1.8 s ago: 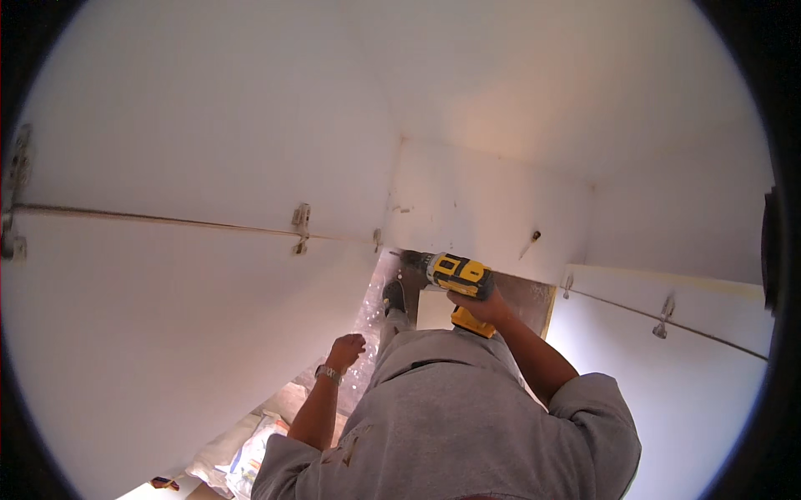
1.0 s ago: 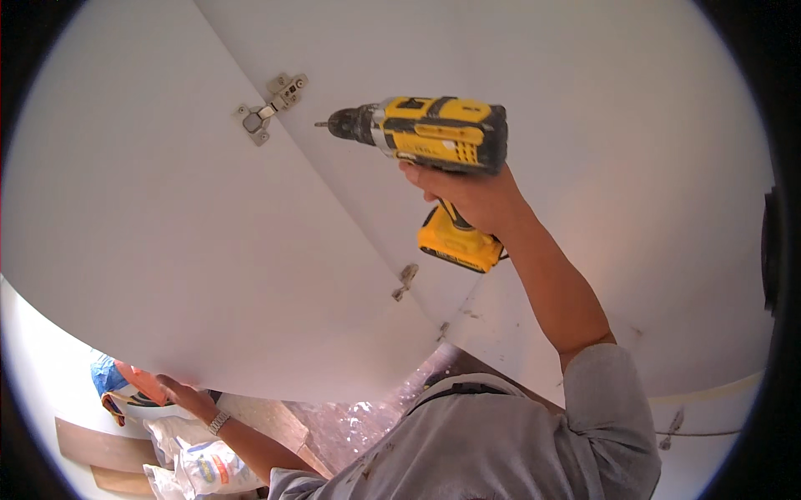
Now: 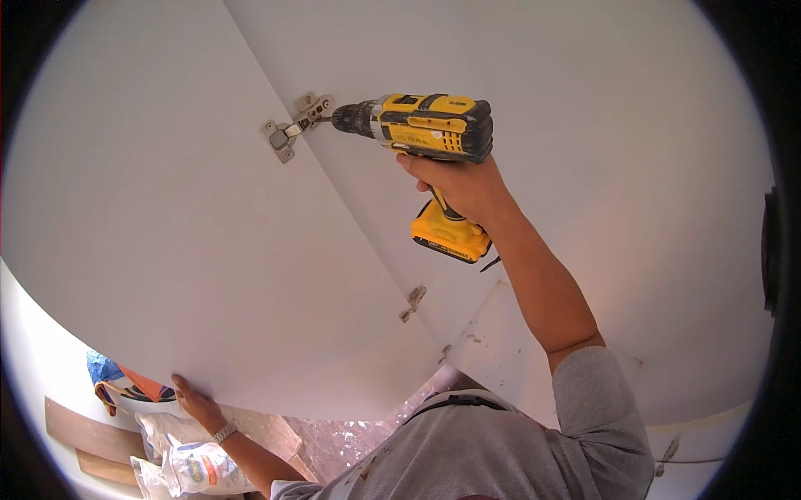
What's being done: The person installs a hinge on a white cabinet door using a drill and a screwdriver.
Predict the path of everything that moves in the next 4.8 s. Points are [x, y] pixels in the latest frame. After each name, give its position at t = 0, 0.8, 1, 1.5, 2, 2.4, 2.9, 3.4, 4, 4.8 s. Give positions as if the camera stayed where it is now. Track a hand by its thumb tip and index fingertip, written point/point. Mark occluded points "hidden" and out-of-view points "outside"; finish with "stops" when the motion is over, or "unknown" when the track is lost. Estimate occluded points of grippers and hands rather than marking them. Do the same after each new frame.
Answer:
yellow and black cordless drill: [428, 130] [405, 135] [410, 132] [415, 136] [420, 138] [450, 124] [474, 201] [583, 273] [607, 284] [615, 289]
white cabinet door with hinges: [200, 250] [150, 209] [155, 209] [169, 221] [177, 228] [180, 226] [237, 284] [285, 336] [284, 325] [280, 317]
left hand: [174, 375]/[178, 367] [220, 390]/[227, 391] [214, 389]/[217, 382] [215, 390]/[215, 380] [216, 389]/[217, 381] [215, 390]/[216, 380] [210, 400]/[214, 393] [200, 395]/[203, 387] [196, 413]/[214, 389] [240, 392]/[248, 383]
right hand: [401, 164]/[405, 153] [394, 164]/[393, 141] [399, 165]/[398, 144] [399, 169]/[399, 150] [397, 169]/[401, 158] [422, 159]/[422, 145] [436, 153]/[444, 141] [567, 255]/[572, 242] [589, 289]/[595, 274] [597, 298]/[605, 279]

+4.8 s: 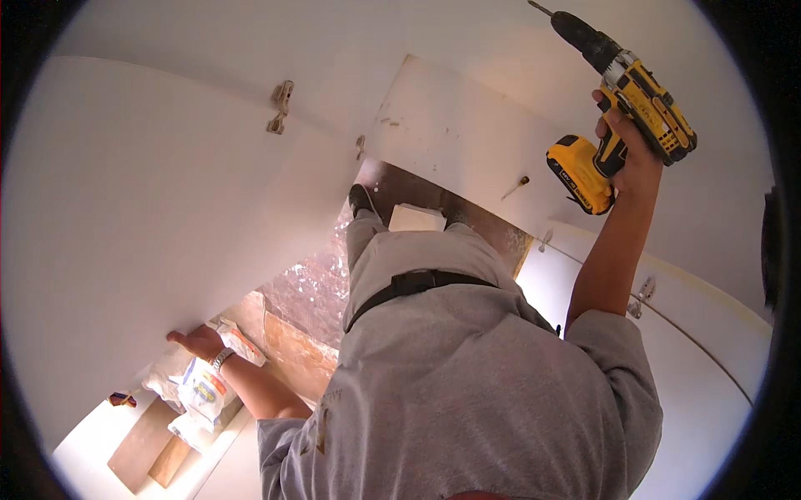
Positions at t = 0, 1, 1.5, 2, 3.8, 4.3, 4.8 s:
white cabinet door with hinges: [156, 212] [147, 223] [138, 221] [54, 214] [141, 237] [158, 239] [136, 221]
left hand: [167, 340]/[169, 314] [174, 355]/[176, 330] [168, 354]/[166, 328] [132, 404]/[128, 374] [131, 408]/[126, 385] [129, 404]/[124, 379] [128, 394]/[124, 372]

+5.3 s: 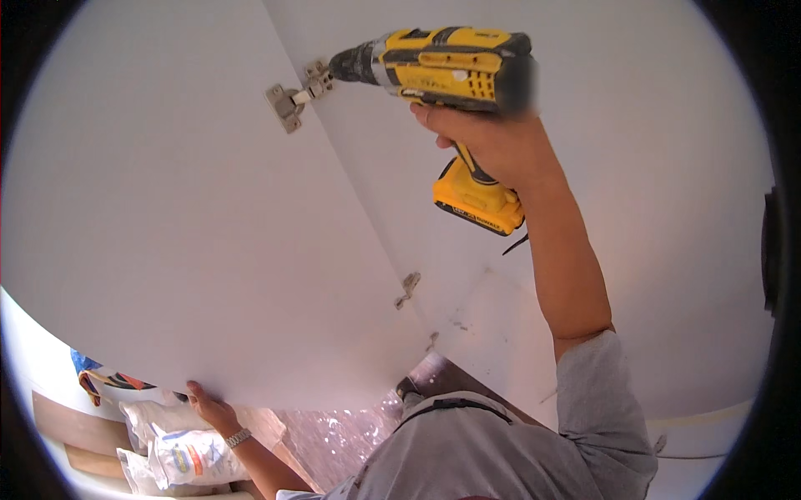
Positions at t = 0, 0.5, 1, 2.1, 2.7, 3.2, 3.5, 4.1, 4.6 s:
yellow and black cordless drill: [448, 75] [436, 71] [428, 74] [435, 90] [440, 85] [439, 70] [442, 70] [444, 71] [455, 98]
white cabinet door with hinges: [206, 225] [183, 215] [184, 212] [195, 220] [192, 222] [195, 222] [196, 224] [196, 224] [194, 217]

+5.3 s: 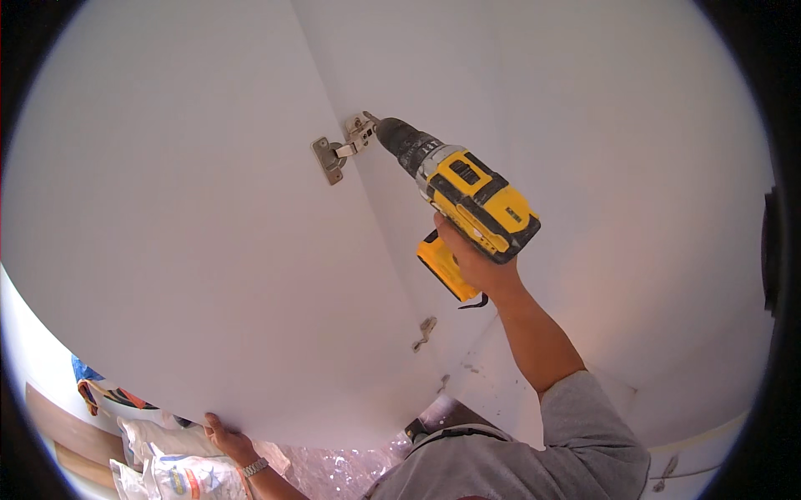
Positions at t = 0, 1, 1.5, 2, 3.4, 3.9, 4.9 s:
yellow and black cordless drill: [473, 204] [513, 198] [478, 186] [482, 179] [505, 205] [534, 241] [453, 208]
white cabinet door with hinges: [213, 256] [215, 258] [208, 258] [206, 259] [242, 251] [260, 270] [203, 227]
left hand: [206, 416]/[205, 402] [206, 421]/[205, 408] [209, 420]/[208, 405] [209, 418]/[208, 402] [204, 385]/[206, 377] [167, 314]/[174, 314] [166, 358]/[171, 352]
right hand: [436, 222]/[441, 207] [477, 221]/[480, 202] [448, 211]/[447, 195] [448, 202]/[449, 193] [483, 221]/[485, 204] [515, 251]/[524, 246] [456, 223]/[435, 210]

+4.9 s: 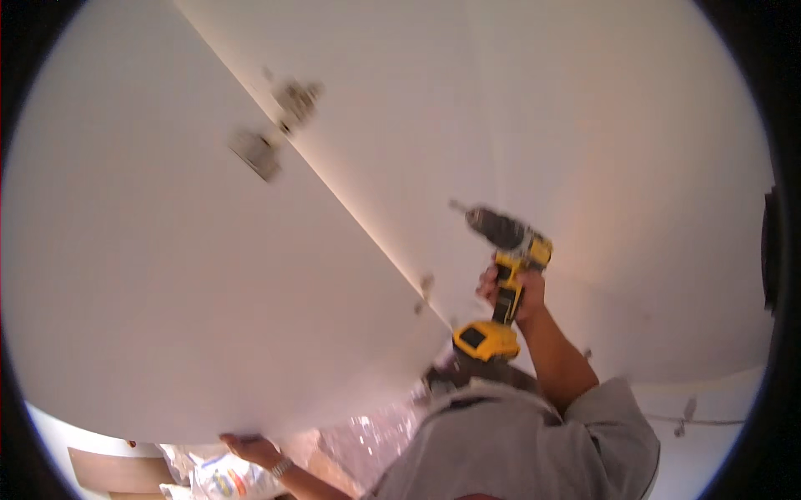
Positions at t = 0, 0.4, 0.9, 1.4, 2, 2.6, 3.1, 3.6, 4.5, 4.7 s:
yellow and black cordless drill: [516, 256] [551, 245] [518, 229] [502, 227] [526, 229] [545, 238] [569, 255] [554, 283] [523, 301] [523, 301]
white cabinet door with hinges: [200, 275] [131, 242] [95, 252] [91, 288] [92, 280] [159, 355] [223, 398] [361, 403] [316, 463] [249, 473]
left hand: [222, 437]/[220, 422] [268, 456]/[253, 452] [284, 487]/[269, 481] outside/[283, 484] outside/[276, 490] outside [169, 464]/[172, 452] [243, 426]/[235, 423] outside outside
right hand: [521, 279]/[494, 254] [513, 279]/[477, 221] [489, 270]/[467, 241] [474, 279]/[445, 254] [487, 288]/[462, 259] [499, 305]/[427, 210] [560, 277]/[558, 278] [555, 293]/[552, 295] [523, 306]/[523, 309] [487, 312]/[486, 313]

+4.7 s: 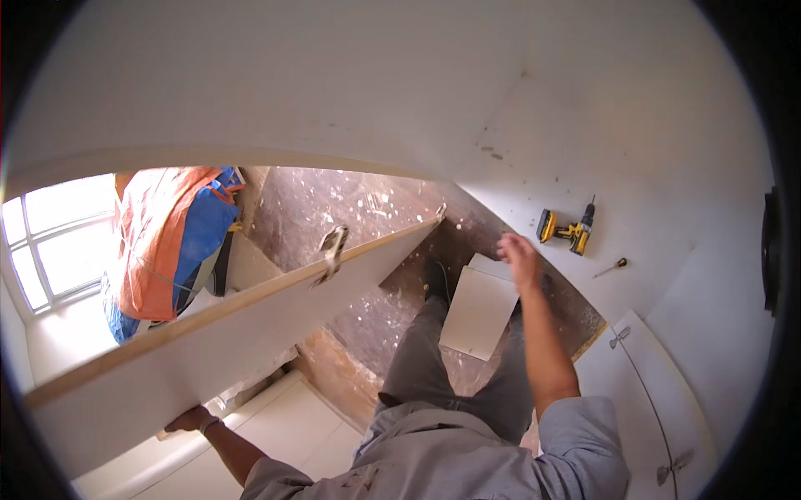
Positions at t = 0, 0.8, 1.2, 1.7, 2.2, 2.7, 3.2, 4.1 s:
white cabinet door with hinges: [213, 356] [86, 296] [78, 282] [73, 281] [39, 263] [35, 269] [64, 275] [206, 299]
left hand: [162, 422]/[159, 398] [173, 415]/[175, 387] [177, 410]/[182, 382] [173, 410]/[178, 382] [178, 398]/[182, 371] [175, 401]/[177, 374] [171, 411]/[173, 383] [174, 375]/[188, 347]

